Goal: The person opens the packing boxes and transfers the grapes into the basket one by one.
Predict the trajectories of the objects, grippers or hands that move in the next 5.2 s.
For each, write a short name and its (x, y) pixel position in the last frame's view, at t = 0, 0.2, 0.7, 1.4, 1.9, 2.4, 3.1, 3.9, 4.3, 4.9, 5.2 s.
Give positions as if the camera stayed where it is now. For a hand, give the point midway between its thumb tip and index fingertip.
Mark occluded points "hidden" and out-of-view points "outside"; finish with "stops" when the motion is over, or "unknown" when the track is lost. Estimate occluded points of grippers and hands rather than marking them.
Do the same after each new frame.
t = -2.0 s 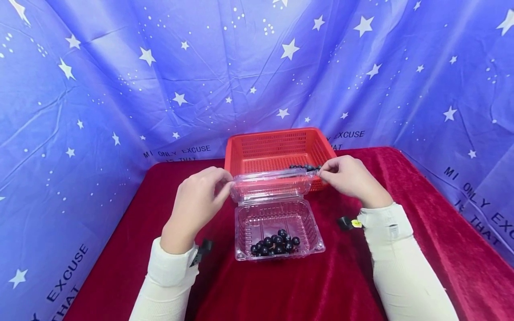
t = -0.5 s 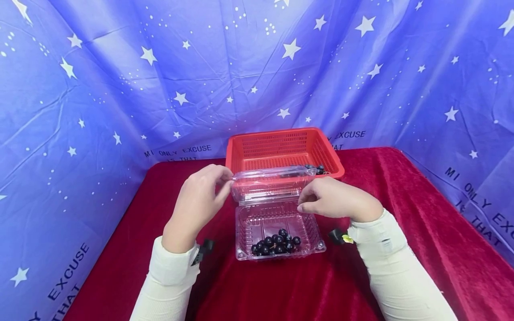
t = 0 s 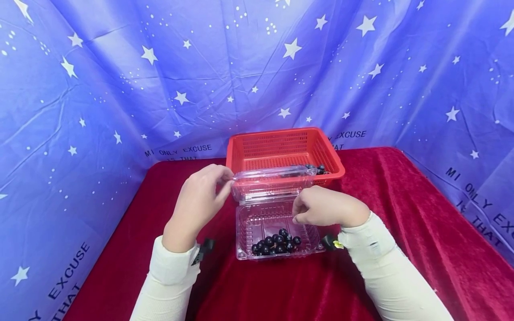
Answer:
right hand: (303, 221) (302, 224) (303, 231) (304, 237) (300, 240) (299, 242) (299, 233) (292, 224) (289, 225) (288, 221) (289, 220)

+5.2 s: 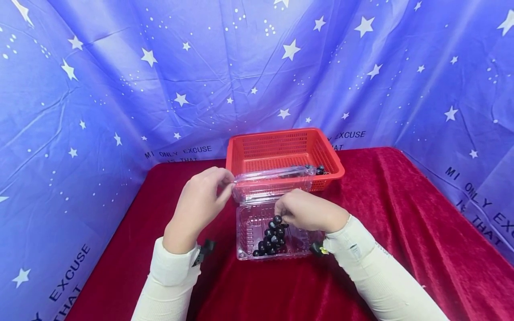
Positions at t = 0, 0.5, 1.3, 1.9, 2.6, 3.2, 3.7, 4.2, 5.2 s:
bunch of dark grapes: (273, 237) (273, 237) (283, 229) (289, 222) (299, 214) (308, 207) (315, 201) (319, 194) (323, 181)
right hand: (289, 221) (289, 220) (294, 215) (298, 210) (308, 201) (318, 195) (327, 188) (332, 180) (335, 165)

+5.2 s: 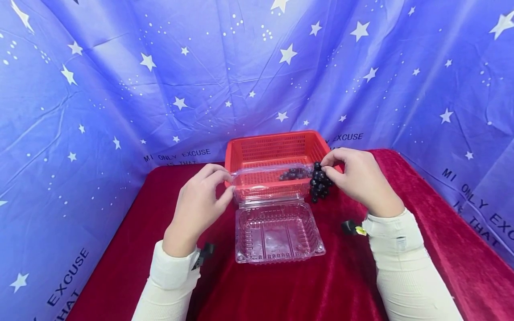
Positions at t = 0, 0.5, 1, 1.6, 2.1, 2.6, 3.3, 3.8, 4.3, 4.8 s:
bunch of dark grapes: (320, 183) (323, 179) (324, 173) (325, 165) (324, 163) (322, 161) (320, 161) (319, 162) (319, 168) (319, 168)
right hand: (333, 167) (335, 164) (342, 157) (347, 149) (343, 149) (342, 152) (340, 158) (338, 162) (334, 168) (334, 168)

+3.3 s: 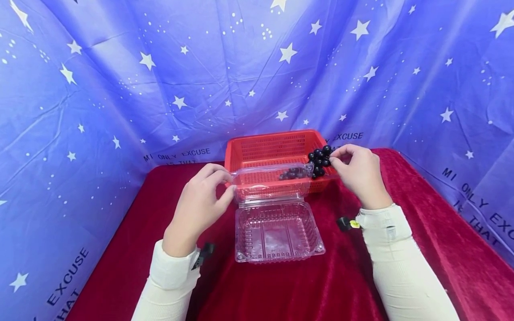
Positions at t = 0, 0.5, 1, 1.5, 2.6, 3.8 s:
bunch of dark grapes: (320, 160) (319, 162) (319, 168) (319, 168) stops
right hand: (340, 158) (338, 162) (334, 167) (334, 168) (330, 170) (330, 175)

